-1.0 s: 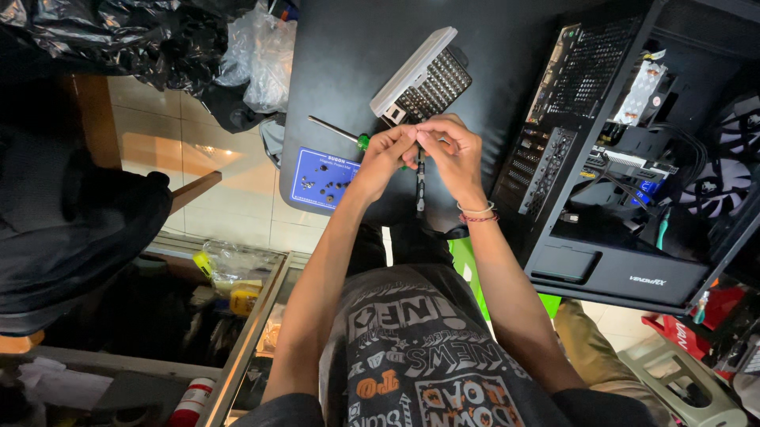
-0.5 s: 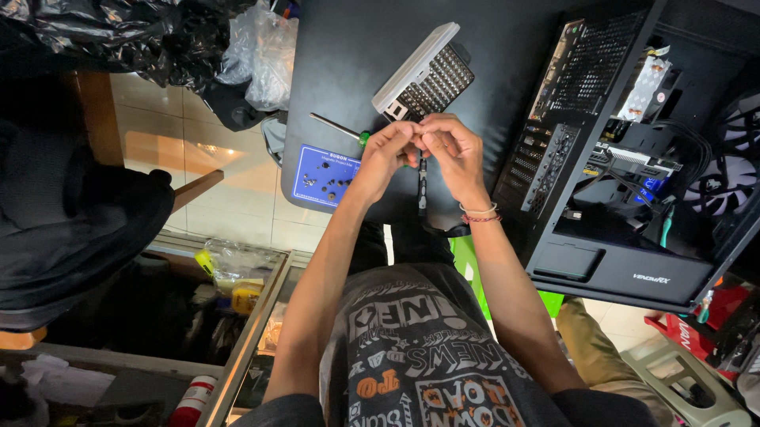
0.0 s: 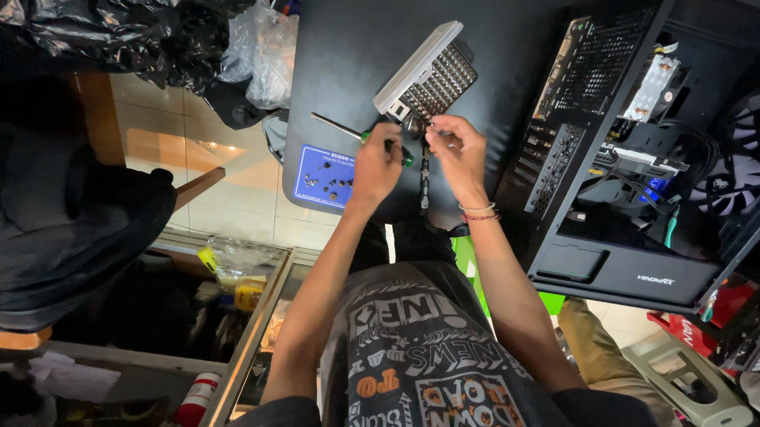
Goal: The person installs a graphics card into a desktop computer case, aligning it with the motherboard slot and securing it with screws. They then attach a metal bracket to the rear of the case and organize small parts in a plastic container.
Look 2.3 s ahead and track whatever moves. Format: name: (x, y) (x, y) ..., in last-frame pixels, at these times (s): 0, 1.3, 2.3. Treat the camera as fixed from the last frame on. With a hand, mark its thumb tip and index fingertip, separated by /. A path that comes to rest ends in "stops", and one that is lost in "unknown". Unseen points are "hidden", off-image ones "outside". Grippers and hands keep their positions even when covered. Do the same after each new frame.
left hand: (397, 146)/(398, 130) (405, 135)/(411, 127) (409, 134)/(411, 134)

